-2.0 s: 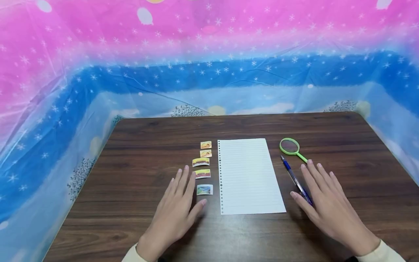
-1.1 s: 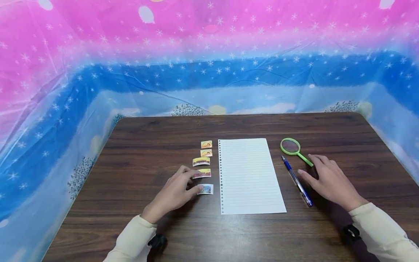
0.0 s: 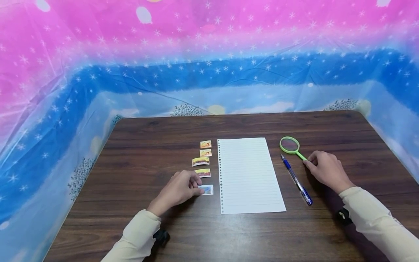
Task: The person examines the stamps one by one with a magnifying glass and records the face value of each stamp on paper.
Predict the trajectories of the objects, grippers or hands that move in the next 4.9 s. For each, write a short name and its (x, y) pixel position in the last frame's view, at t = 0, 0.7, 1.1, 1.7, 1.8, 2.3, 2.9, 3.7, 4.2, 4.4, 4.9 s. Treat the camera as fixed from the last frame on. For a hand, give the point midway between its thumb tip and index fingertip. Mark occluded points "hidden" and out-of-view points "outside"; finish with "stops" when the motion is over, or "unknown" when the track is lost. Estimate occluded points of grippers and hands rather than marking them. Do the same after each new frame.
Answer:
green magnifying glass: (293, 147) (288, 143) (278, 141) (253, 152) (250, 155) (236, 167) (226, 177) (217, 188) (218, 185) (223, 180) (245, 157)
right hand: (298, 161) (295, 156) (286, 154) (266, 164) (263, 166) (250, 176) (241, 183) (234, 190) (235, 189) (239, 185) (259, 168)

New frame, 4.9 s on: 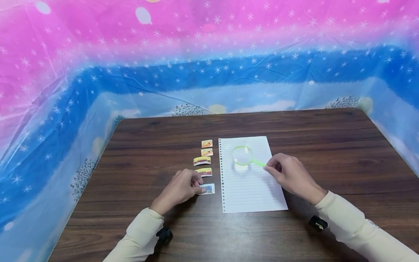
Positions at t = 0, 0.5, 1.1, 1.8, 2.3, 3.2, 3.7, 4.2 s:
green magnifying glass: (246, 156) (268, 142) (284, 141) (292, 145) stops
left hand: (200, 185) (200, 185) (200, 186) (200, 186) (200, 186) (200, 183) (211, 176) (222, 179)
right hand: (260, 167) (278, 156) (292, 153) (299, 157) (297, 159) (298, 157) (290, 166) (287, 175)

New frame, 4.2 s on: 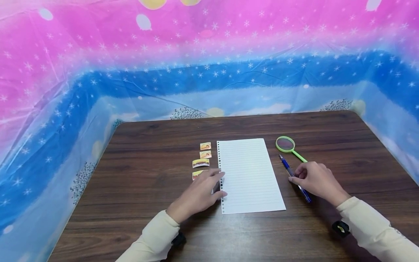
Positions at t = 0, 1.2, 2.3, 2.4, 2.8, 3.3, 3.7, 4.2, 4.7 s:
blue ballpoint pen: (294, 178) (289, 164) (286, 149) (286, 148) (283, 144) (280, 137) (274, 133) (261, 135) (251, 140)
left hand: (221, 180) (231, 190) (231, 190) unknown
right hand: (284, 175) (286, 167) (280, 149) (279, 148) (276, 144) (269, 136) (258, 135) (244, 139) (235, 145)

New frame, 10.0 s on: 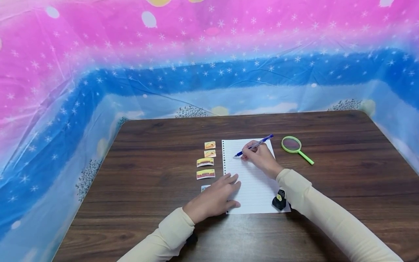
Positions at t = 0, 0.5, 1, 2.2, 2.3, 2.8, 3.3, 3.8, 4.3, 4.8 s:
blue ballpoint pen: (253, 146) (253, 146) (253, 147) (253, 145) (253, 145) (254, 145) (256, 143) (269, 141) (285, 144) (296, 150)
right hand: (238, 149) (237, 150) (237, 151) (238, 148) (238, 148) (238, 148) (240, 147) (252, 143) (268, 144) (282, 149)

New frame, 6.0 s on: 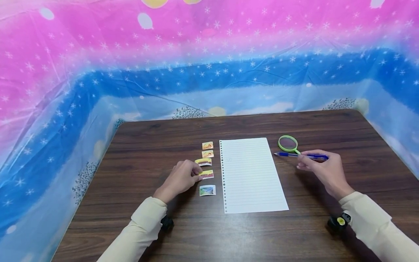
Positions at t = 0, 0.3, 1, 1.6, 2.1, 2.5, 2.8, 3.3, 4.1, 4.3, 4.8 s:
green magnifying glass: (291, 146) (291, 146) (291, 146) (291, 146) (291, 146) (291, 146) (291, 146) (291, 146) (290, 145) (288, 144) (276, 148)
blue ballpoint pen: (301, 156) (299, 159) (293, 169) stops
right hand: (292, 155) (293, 159) (286, 170) (281, 173) (285, 169) (293, 161) (298, 159) (299, 160) (298, 157) (297, 156) (286, 158)

